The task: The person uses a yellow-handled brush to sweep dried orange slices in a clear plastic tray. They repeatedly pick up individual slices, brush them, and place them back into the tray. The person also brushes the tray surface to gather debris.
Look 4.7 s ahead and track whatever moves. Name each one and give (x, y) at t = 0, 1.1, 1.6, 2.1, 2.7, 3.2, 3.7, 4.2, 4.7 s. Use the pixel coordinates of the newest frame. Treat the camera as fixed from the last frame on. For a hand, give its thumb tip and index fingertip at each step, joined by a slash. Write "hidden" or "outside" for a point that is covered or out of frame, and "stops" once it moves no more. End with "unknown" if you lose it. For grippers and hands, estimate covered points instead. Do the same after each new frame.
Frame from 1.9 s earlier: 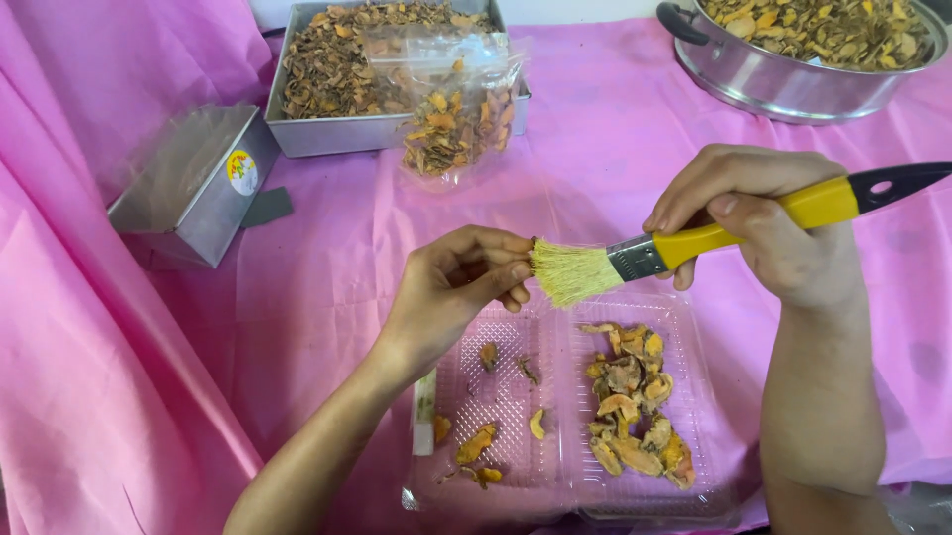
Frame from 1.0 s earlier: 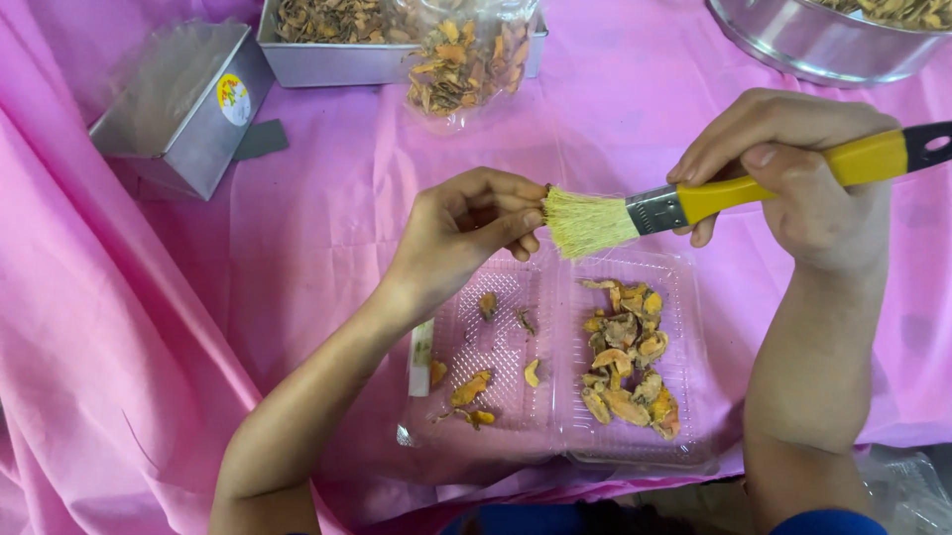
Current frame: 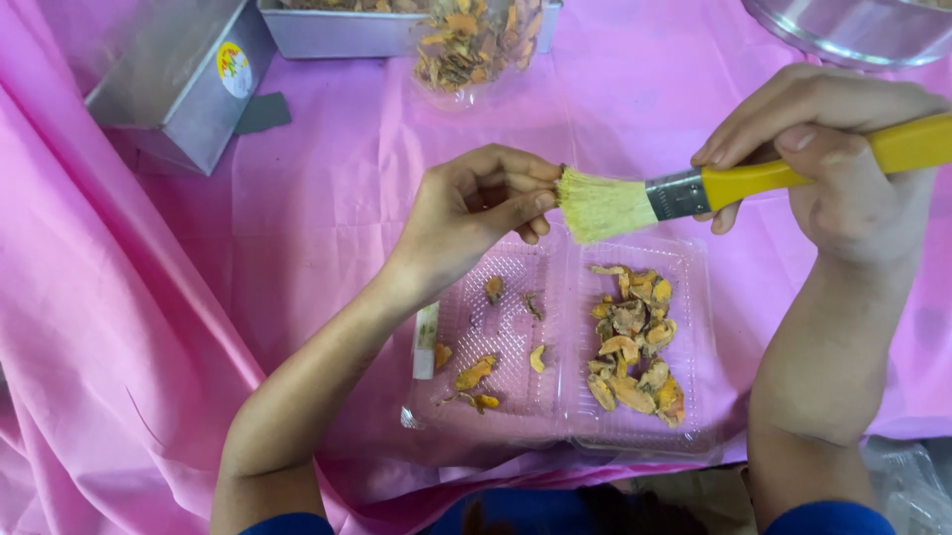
yellow-handled brush: (756, 178) (783, 174) (781, 178) (781, 176) (782, 176) (775, 177) (785, 168) (778, 190) (770, 181)
left hand: (546, 205)/(554, 176) (551, 203)/(557, 175) (549, 206)/(556, 180) (548, 204)/(557, 178) (553, 204)/(560, 177) (552, 203)/(559, 176) (549, 201)/(557, 167) (543, 195)/(553, 176) (533, 187)/(548, 165)
right hand: (785, 129)/(719, 153) (776, 131)/(715, 156) (778, 132)/(715, 163) (775, 131)/(716, 162) (776, 127)/(719, 155) (780, 126)/(719, 153) (808, 116)/(744, 142) (862, 149)/(761, 152) (876, 171)/(759, 152)

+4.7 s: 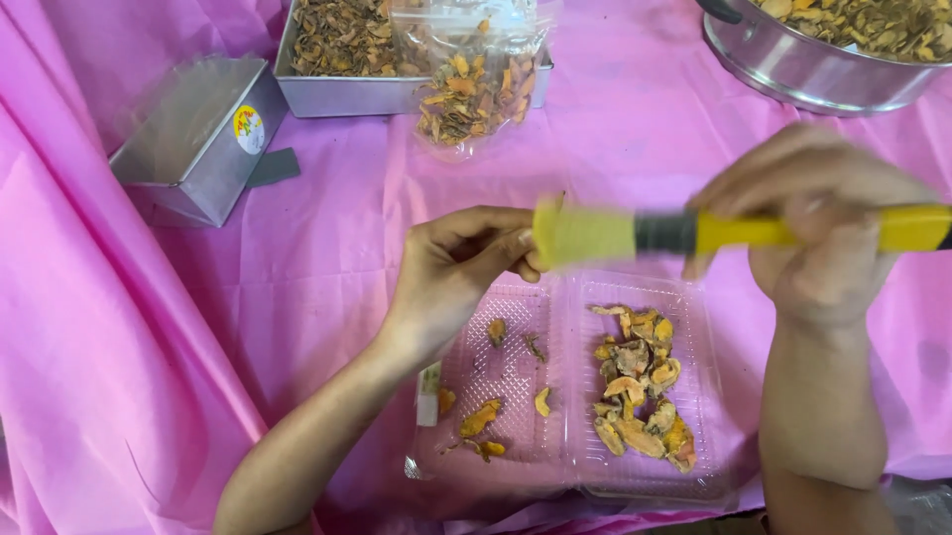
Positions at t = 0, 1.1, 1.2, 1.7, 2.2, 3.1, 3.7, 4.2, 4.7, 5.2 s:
yellow-handled brush: (751, 232) (752, 224) (779, 222) (795, 203) (730, 248) (749, 198) (755, 265) (756, 278) (733, 234) (729, 238)
rounded orange-brown dried slice: (497, 330) (497, 330) (497, 330) (503, 337) (557, 228) (533, 214) hidden hidden hidden hidden
narrow gray-brown dried slice: (535, 348) (535, 348) (535, 348) (535, 348) (535, 348) (535, 348) (535, 348) (539, 320) (551, 252) (573, 252)
left hand: (529, 239)/(542, 219) (538, 251)/(555, 246) (551, 260)/(570, 254) (469, 323)/(493, 329) (538, 246)/(544, 234) (519, 227)/(528, 214) (561, 310)/(588, 313) (533, 316)/(526, 324) (547, 254)/(529, 243) (560, 262)/(561, 246)
right hand: (847, 223)/(739, 204) (808, 183)/(740, 205) (883, 197)/(780, 187) (913, 179)/(809, 176) (764, 201)/(705, 229) (830, 167)/(746, 175) (866, 213)/(746, 239) (778, 225)/(732, 255) (758, 190)/(694, 203) (757, 181)/(702, 209)

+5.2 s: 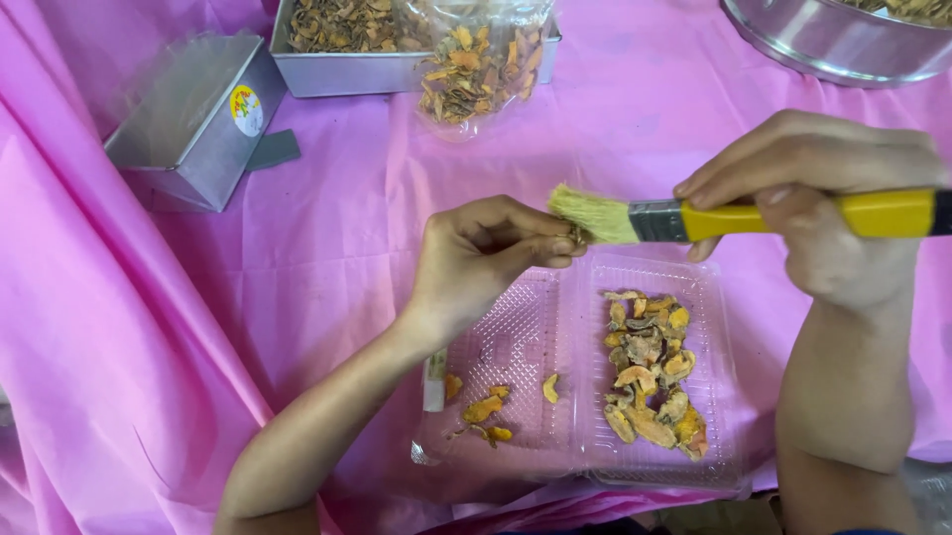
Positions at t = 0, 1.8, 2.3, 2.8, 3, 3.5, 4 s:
yellow-handled brush: (747, 218) hidden hidden (796, 210) (744, 167) (744, 169) (795, 225)
yellow crescent dried slice: (549, 388) (549, 388) (559, 328) (569, 265) (556, 212) (551, 221) (610, 288)
left hand: (565, 246)/(567, 229) (536, 241)/(550, 229) (537, 407)/(585, 346) (558, 274)/(574, 260) (530, 225)/(541, 194) (535, 240)/(533, 195) (598, 299)/(605, 289)

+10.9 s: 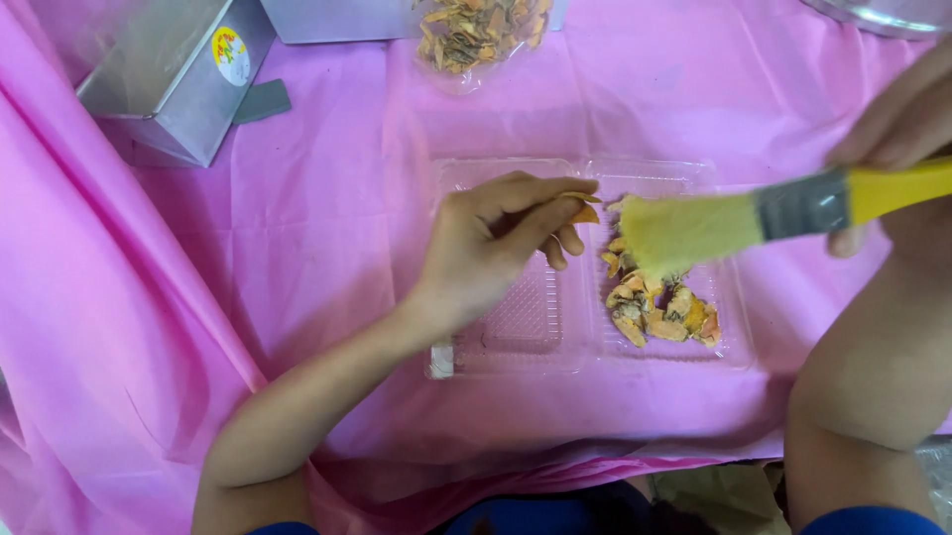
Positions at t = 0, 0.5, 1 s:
left hand: (575, 202)/(597, 188) (554, 179)/(589, 164) (119, 53)/(142, 67)

